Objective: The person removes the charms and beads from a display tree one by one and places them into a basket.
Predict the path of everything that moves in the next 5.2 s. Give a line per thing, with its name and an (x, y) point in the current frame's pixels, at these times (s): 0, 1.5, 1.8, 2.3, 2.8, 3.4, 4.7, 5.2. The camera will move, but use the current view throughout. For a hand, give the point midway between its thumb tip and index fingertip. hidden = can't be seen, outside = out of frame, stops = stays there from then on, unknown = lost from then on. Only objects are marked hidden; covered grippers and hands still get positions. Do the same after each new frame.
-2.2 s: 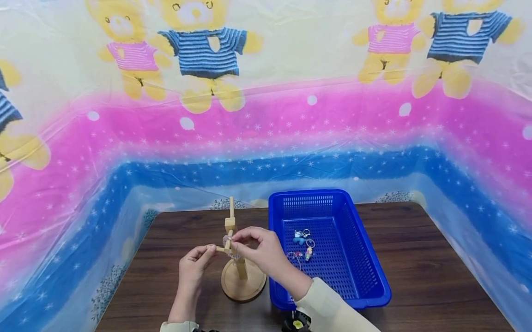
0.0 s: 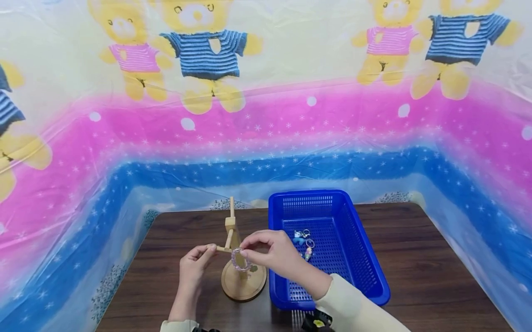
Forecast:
pale purple bead bracelet: (240, 260) (290, 241) stops
right hand: (237, 246) (285, 229) (284, 231) (283, 232) (286, 230) (287, 229) (286, 229) (284, 217)

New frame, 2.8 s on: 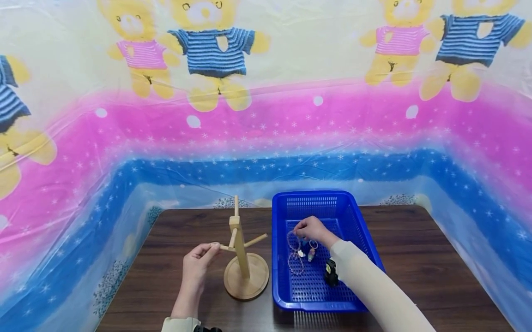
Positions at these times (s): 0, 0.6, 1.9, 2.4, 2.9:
right hand: (289, 230) (290, 229) (290, 229) (288, 217) (305, 231)

